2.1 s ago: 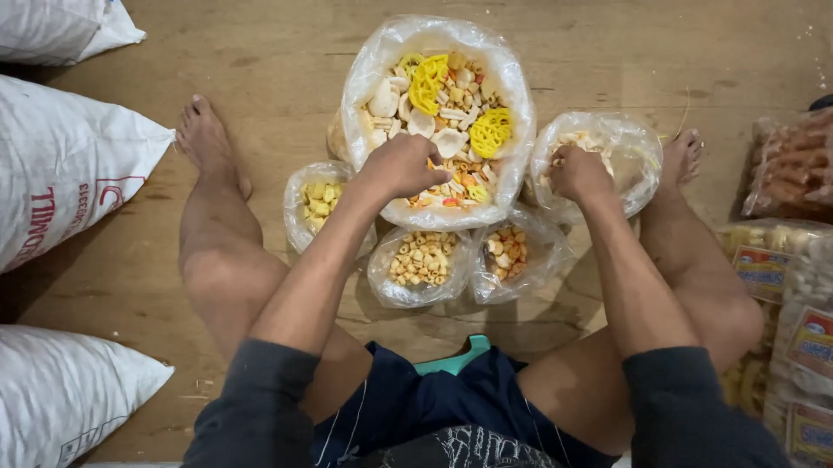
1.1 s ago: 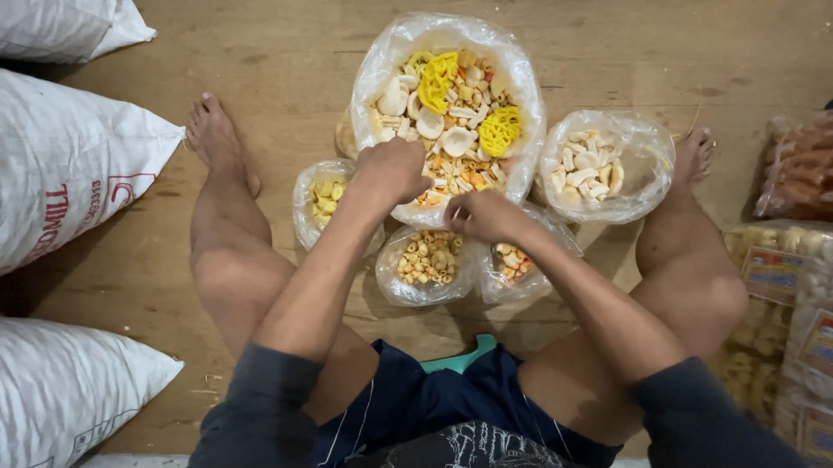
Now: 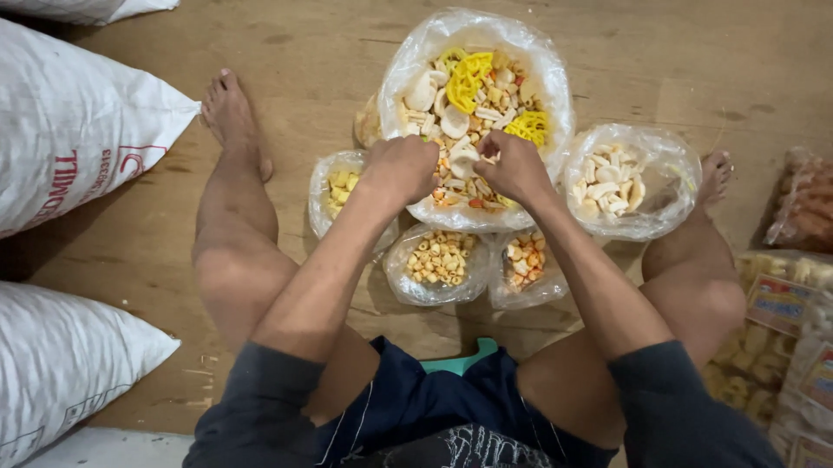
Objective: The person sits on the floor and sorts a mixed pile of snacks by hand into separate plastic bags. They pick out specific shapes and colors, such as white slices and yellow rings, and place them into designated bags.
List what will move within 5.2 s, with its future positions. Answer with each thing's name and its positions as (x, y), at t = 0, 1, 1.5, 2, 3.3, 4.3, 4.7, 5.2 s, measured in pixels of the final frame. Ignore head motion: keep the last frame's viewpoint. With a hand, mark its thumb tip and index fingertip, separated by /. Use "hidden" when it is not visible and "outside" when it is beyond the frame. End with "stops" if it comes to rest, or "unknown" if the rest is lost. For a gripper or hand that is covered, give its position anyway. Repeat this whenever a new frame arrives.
round white cupped cracker: (465, 159) (626, 178) stops
left hand: (437, 185)/(427, 172) (499, 146)/(495, 142) (478, 150)/(470, 140) (436, 158)/(434, 154) (461, 160)/(464, 156) (490, 139)/(482, 130) (496, 150)/(476, 143) (496, 155)/(474, 145)
right hand: (474, 168)/(478, 153) (614, 192)/(628, 173) (507, 168)/(500, 160) (507, 157)/(508, 153) (540, 203)/(539, 195) (626, 209)/(632, 186) (592, 218)/(590, 195) (542, 215)/(539, 192)

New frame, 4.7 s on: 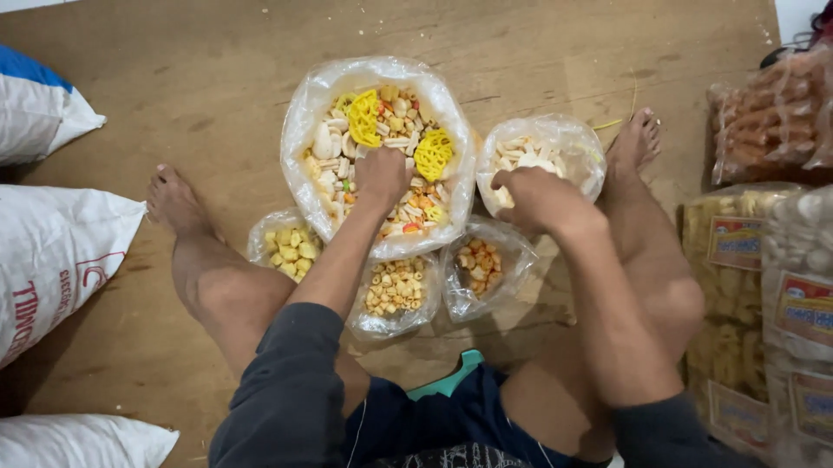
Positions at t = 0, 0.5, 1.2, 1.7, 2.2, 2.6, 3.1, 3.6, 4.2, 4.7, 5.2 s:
round white cracker slice: (368, 157) (368, 157) (368, 157) (368, 157) (368, 157) (368, 157) (368, 157) (368, 154) (482, 170) (538, 163) (539, 173)
left hand: (414, 174)/(396, 173) (415, 178)/(395, 174) (411, 196)/(408, 181) (398, 197)/(399, 191) (407, 192)/(399, 182) (428, 207)/(421, 195) (382, 206)/(385, 178) (384, 194)/(384, 174) (462, 214)/(469, 169) (456, 162)/(455, 149) (400, 126)/(414, 141)
right hand: (503, 218)/(499, 196) (462, 226)/(454, 204) (491, 185)/(492, 172) (491, 199)/(497, 178) (470, 212)/(469, 194) (431, 218)/(429, 192) (529, 186)/(536, 151) (503, 189)/(508, 162) (466, 186)/(465, 158) (526, 186)/(536, 161) (438, 220)/(425, 205)

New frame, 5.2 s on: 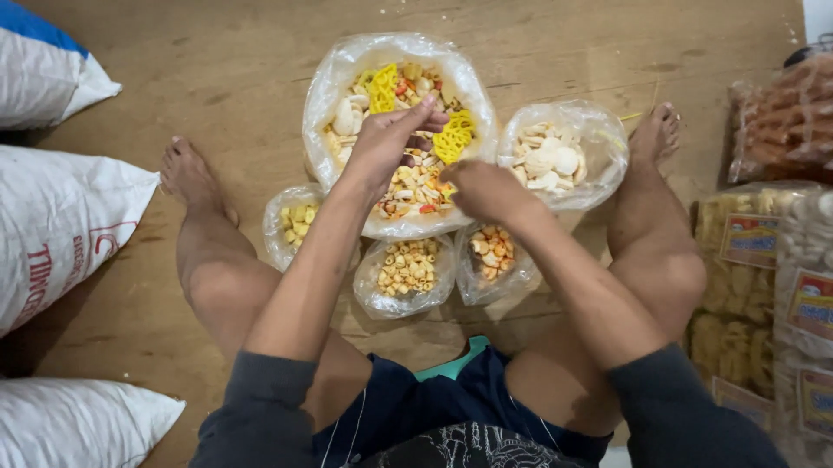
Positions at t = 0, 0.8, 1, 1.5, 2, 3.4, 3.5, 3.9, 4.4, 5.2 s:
left hand: (432, 98)/(442, 115) (377, 129)/(382, 123) (390, 137)/(391, 128) (448, 145)/(443, 135) (418, 185)/(418, 171) (402, 198)/(407, 177) (401, 196)/(410, 175) (404, 192)/(412, 165) (469, 185)/(466, 123) (419, 191)/(428, 159)
right hand: (457, 201)/(445, 186) (433, 191)/(430, 186) (425, 189)/(426, 186) (472, 148)/(468, 131) (559, 166)/(558, 151) (560, 151)/(563, 135) (559, 154)/(560, 137) (545, 157)/(544, 139) (480, 183)/(466, 161) (554, 186)/(558, 169)

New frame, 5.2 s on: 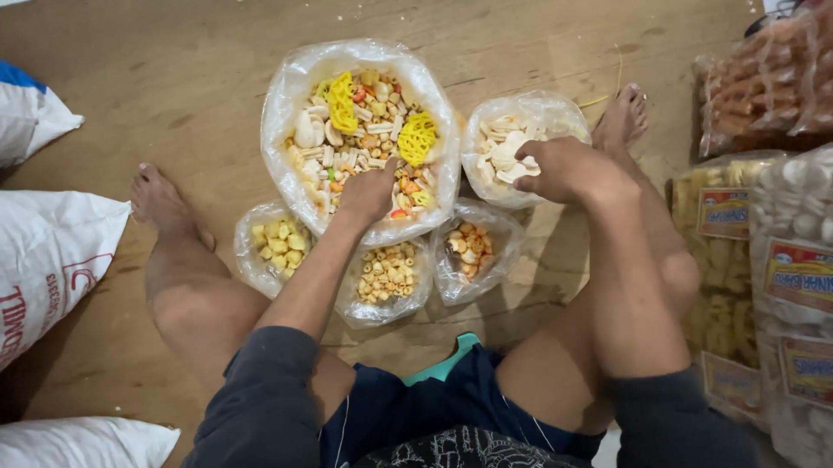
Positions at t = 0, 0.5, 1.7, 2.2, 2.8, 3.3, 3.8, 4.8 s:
left hand: (388, 196)/(394, 163) (379, 193)/(389, 171) (380, 199)/(391, 198) (377, 202)/(389, 192) (415, 187)/(410, 140) (395, 191)/(391, 162) (404, 188)/(396, 158) (408, 162)/(398, 120)
right hand: (517, 179)/(520, 161) (510, 179)/(509, 162) (498, 184)/(498, 167) (468, 195)/(471, 177) (427, 184)/(412, 175) (516, 159)/(512, 135) (507, 169)/(504, 150) (544, 150)/(532, 139)

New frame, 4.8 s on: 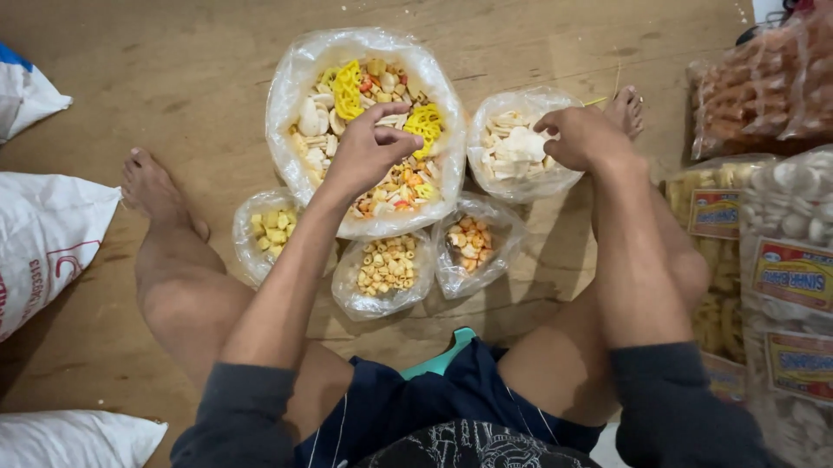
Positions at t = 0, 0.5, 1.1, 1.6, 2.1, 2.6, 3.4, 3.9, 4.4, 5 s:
large oval white cracker: hidden hidden hidden hidden hidden hidden (327, 147) (366, 147) (436, 154) (449, 158)
left hand: (418, 151)/(409, 110) (381, 168)/(392, 125) (345, 185)/(369, 131) (331, 205)/(339, 169) (298, 199)/(307, 175) (288, 177)/(297, 156) (295, 176)/(304, 156) (341, 183)/(336, 134) (423, 192)/(417, 160) (446, 182)/(439, 150)
right hand: (548, 147)/(536, 135) (505, 161)/(496, 145) (494, 173)/(487, 159) (497, 187)/(482, 167) (404, 192)/(389, 175) (333, 180)/(310, 155) (327, 177)/(329, 171) (377, 132)/(375, 125) (453, 129)/(442, 117) (457, 193)/(439, 134)

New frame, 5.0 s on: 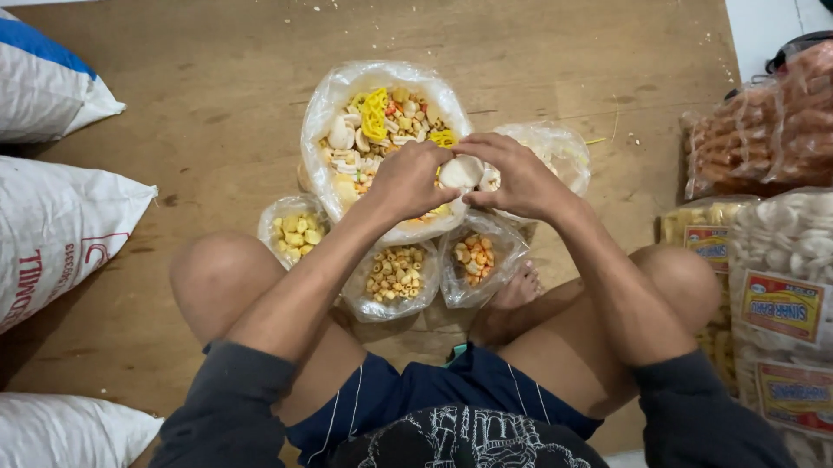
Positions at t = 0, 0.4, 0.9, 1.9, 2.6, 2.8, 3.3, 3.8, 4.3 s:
large oval white cracker: (461, 173) (519, 153) (538, 169) (548, 169) stops
left hand: (457, 193)/(453, 165) (444, 166)/(442, 127) (372, 160)/(378, 145) (513, 203)/(504, 189) (532, 187)/(506, 173) (532, 181)/(520, 185) (542, 176)/(519, 166) (527, 184)/(494, 159) (518, 199)/(486, 160)
right hand: (466, 201)/(454, 149) (521, 180)/(521, 139) (530, 200)/(527, 155) (559, 161)/(566, 121) (563, 161)/(563, 124) (552, 159)/(544, 134) (551, 165)/(550, 139) (563, 146)/(569, 100) (571, 183)/(579, 119)

